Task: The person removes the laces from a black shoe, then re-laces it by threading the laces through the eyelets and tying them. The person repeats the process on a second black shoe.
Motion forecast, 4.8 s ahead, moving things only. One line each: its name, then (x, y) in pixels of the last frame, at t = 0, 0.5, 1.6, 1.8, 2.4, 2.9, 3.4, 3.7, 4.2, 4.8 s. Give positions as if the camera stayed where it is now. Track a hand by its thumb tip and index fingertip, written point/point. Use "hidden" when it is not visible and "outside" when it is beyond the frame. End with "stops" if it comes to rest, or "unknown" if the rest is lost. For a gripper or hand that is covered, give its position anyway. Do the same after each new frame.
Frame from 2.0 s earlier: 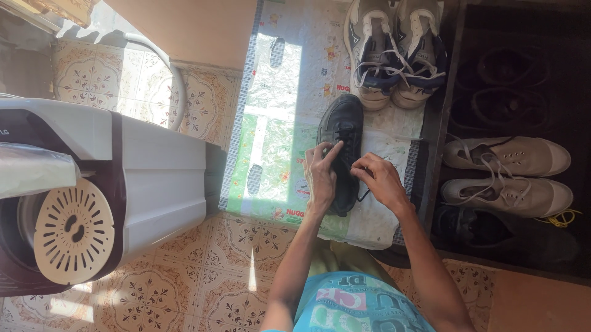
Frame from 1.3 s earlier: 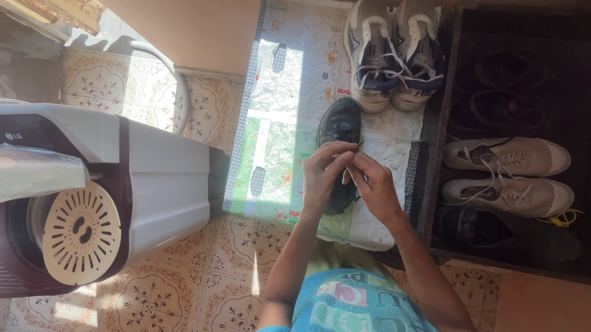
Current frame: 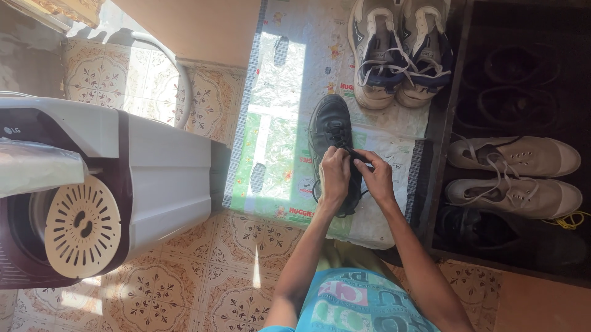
black shoe: (334, 149) (337, 151) (344, 159) (340, 159) (345, 158) (346, 157) (345, 154) (344, 154) (345, 153) (349, 154)
black shoelace: (351, 155) (363, 146) (266, 154) (286, 144) (344, 155) (345, 153) (349, 157) (348, 156) (348, 152) (396, 162)
left hand: (347, 155)/(347, 154) (349, 156)/(349, 140) (156, 147)/(155, 138) (237, 132)/(241, 123) (343, 170)/(346, 160) (350, 172)/(349, 160) (356, 181)/(345, 161) (355, 178)/(344, 156) (354, 177)/(348, 155) (346, 172)/(339, 149)
right hand: (357, 161)/(356, 150) (373, 141)/(373, 139) (371, 165)/(365, 142) (366, 172)/(370, 156) (362, 171)/(359, 159) (361, 167)/(360, 158) (356, 165)/(354, 154) (356, 161)/(355, 157) (358, 160)/(355, 154) (526, 161)/(516, 165)

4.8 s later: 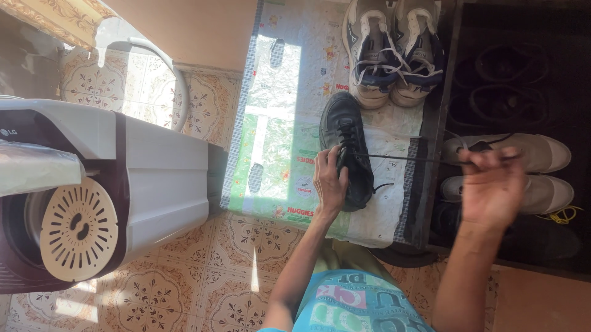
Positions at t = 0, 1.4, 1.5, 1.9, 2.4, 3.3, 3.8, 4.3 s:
black shoelace: (392, 158) (369, 159) (362, 161) (356, 154) (341, 149) (337, 149) (274, 142) (357, 174)
left hand: (344, 169)/(336, 147) (356, 171)/(353, 139) (365, 179)/(368, 147) (362, 172)/(360, 163) (336, 159)/(334, 150) (326, 152)/(326, 150) (170, 137)/(176, 131) (346, 174)/(343, 161)
right hand: (520, 153)/(510, 158) (375, 170)/(369, 161) (373, 170)/(362, 160) (361, 148)/(350, 142) (348, 158)/(348, 147) (343, 159)/(346, 150) (352, 173)/(349, 149) (368, 187)/(372, 185)

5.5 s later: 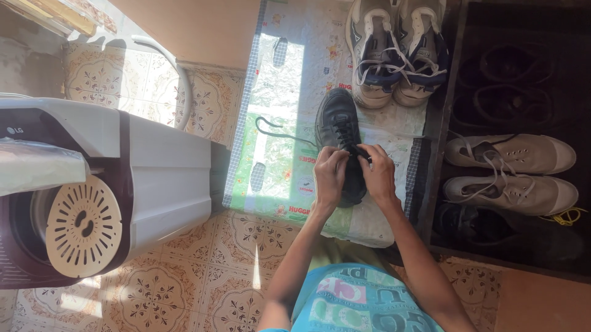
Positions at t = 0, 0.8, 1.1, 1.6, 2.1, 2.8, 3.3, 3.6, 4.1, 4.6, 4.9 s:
black shoelace: (349, 150) (351, 150) (354, 150) (356, 131) (342, 141) (346, 133) (340, 136) (344, 136) (351, 152) (352, 134) (347, 142)
left hand: (346, 157)/(347, 151) (350, 154)/(346, 148) (352, 155)/(345, 141) (366, 114)/(370, 119) (318, 140)/(316, 139) (349, 137)/(351, 132) (335, 151)/(337, 134) (342, 144)/(341, 138) (314, 159)/(319, 156) (347, 146)/(349, 147) (343, 144)/(342, 146)
right hand: (358, 158)/(359, 142) (361, 155)/(355, 147) (364, 142)/(363, 140) (358, 149)/(358, 134) (368, 142)/(359, 146) (350, 135)/(346, 131) (349, 135)/(349, 141) (351, 136)/(352, 145) (391, 145)/(397, 145) (357, 127)/(362, 106) (350, 150)/(347, 144)

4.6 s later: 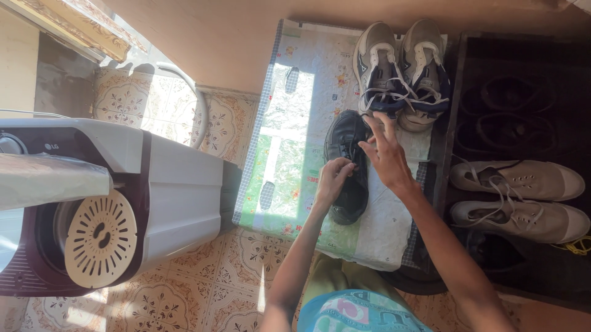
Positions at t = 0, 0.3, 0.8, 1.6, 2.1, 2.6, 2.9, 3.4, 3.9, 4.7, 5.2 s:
black shoelace: (356, 152) (351, 160) (350, 160) (347, 154) (351, 155) (352, 158) (351, 155) (350, 161) (347, 164) (347, 154) (347, 161)
left hand: (351, 163)/(353, 164) (347, 161)/(346, 164) (352, 164)/(347, 163) (344, 168)/(349, 157) (342, 171)/(350, 155) (348, 165)/(348, 157) (348, 169)/(349, 155) (339, 166)/(337, 173) (321, 168)/(327, 153) (351, 163)/(351, 166) (347, 160)/(346, 157)
right hand: (360, 145)/(364, 126) (354, 168)/(352, 162) (355, 166)/(355, 162) (352, 158)/(349, 156) (359, 154)/(355, 151) (363, 154)/(359, 153) (363, 155)/(361, 153) (364, 150)/(362, 148) (371, 165)/(366, 156) (352, 150)/(351, 139) (350, 167)/(349, 157)

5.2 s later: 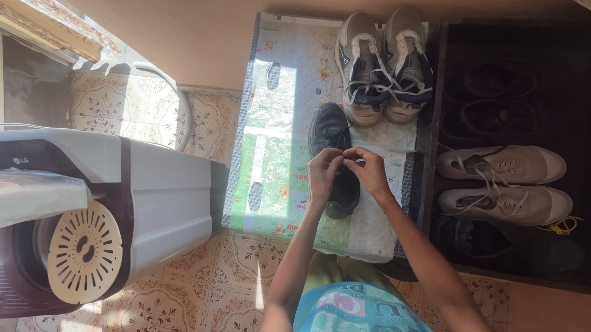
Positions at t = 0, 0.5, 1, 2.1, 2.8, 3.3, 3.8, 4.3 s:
black shoe: (333, 159) (333, 159) (333, 159) (490, 183) (459, 132) (392, 113) (374, 160) (503, 159)
pair of off-white canvas shoes: (504, 185) (504, 185) (504, 185) (539, 213) (545, 181) (561, 124) (437, 145) (319, 99)
black shoelace: (340, 157) (342, 153) (347, 157) (499, 178) (463, 115) (405, 138) (356, 158) (510, 153)
left hand: (340, 156)/(338, 152) (340, 157)/(337, 150) (340, 173)/(336, 169) (444, 172)/(470, 160) (408, 145)/(426, 124) (344, 143)/(355, 118) (338, 174)/(345, 153) (447, 161)/(476, 145)
right hand: (343, 162)/(342, 153) (345, 156)/(346, 151) (352, 150)/(350, 147) (476, 233)/(483, 221) (532, 193)/(532, 174) (565, 135)/(575, 110) (405, 139)/(404, 136) (481, 223)/(490, 210)

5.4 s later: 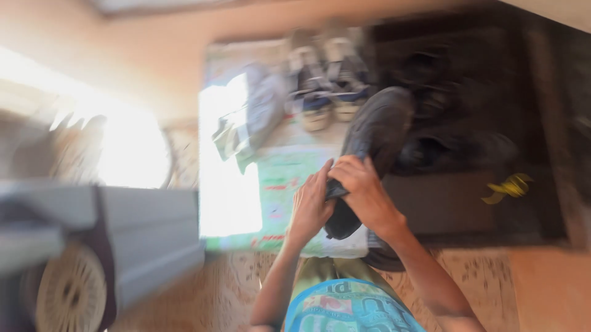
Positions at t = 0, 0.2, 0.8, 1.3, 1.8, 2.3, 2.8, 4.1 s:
black shoe: (369, 157) (319, 167) (285, 167) (286, 156) (290, 165) stops
black shoelace: hidden hidden hidden hidden (285, 170) (250, 167) (309, 165) (235, 199)
left hand: (330, 199)/(328, 157) (307, 203)/(287, 174) (295, 182)/(270, 164) (303, 181)/(295, 169) (296, 177)/(295, 171) (111, 210)/(125, 201) (280, 193)/(258, 174) (277, 181)/(274, 176)
right hand: (340, 189)/(331, 175) (305, 197)/(294, 188) (302, 177)/(293, 159) (317, 179)/(314, 161) (306, 185)/(298, 163) (335, 155)/(330, 153) (317, 169)/(316, 164) (287, 188)/(274, 167)

